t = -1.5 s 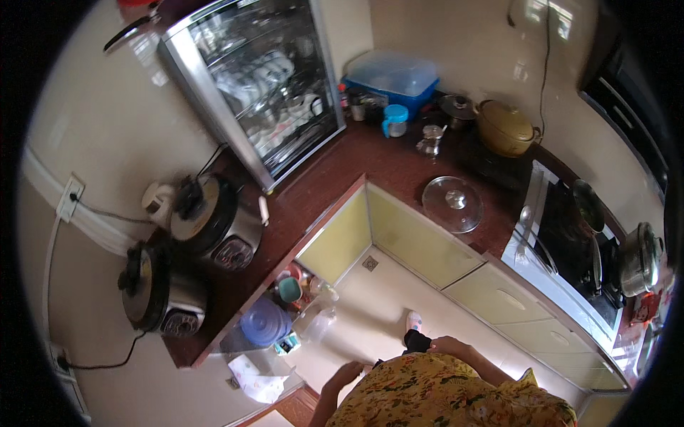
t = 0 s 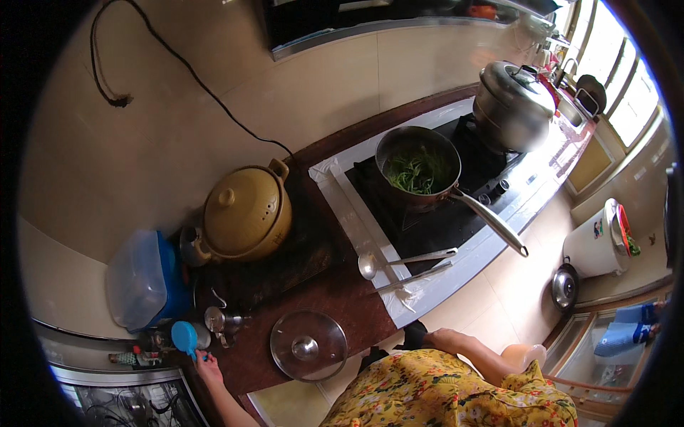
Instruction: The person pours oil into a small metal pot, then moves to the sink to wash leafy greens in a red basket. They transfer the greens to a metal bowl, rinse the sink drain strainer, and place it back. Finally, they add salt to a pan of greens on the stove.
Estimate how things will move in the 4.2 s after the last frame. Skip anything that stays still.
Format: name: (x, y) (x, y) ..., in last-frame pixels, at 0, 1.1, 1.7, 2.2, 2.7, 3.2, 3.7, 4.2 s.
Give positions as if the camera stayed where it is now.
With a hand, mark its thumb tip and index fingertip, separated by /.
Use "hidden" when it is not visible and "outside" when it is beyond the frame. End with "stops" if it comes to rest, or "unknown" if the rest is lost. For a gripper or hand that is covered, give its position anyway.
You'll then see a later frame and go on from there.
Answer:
clear salt jar with blue flip lid: (190, 336) (341, 287) (347, 294) (348, 282) (346, 275) (350, 271) (331, 294) (212, 382)
small white plastic spoon: hidden (341, 289) (354, 303) (355, 295) (362, 275) (409, 159) (333, 288) hidden
left hand: (195, 352)/(198, 352) (344, 347)/(335, 325) (359, 347)/(350, 325) (354, 342)/(345, 318) (343, 326)/(332, 309) (340, 316)/(337, 305) (331, 332)/(336, 326) (235, 400)/(248, 392)
right hand: (424, 346)/(427, 344) (389, 295)/(384, 278) (381, 299)/(380, 292) (380, 294)/(378, 286) (391, 260)/(392, 258) (427, 156)/(428, 153) (359, 279)/(355, 268) (347, 341)/(345, 338)

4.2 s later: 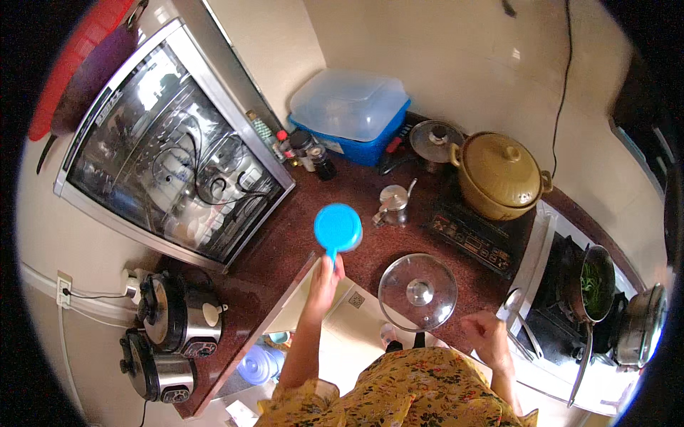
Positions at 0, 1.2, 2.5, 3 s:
clear salt jar with blue flip lid: (339, 228) (341, 201) hidden hidden
left hand: (324, 257)/(339, 264) (357, 363)/(357, 362) outside outside
right hand: (468, 324)/(467, 321) (424, 363)/(423, 359) outside outside

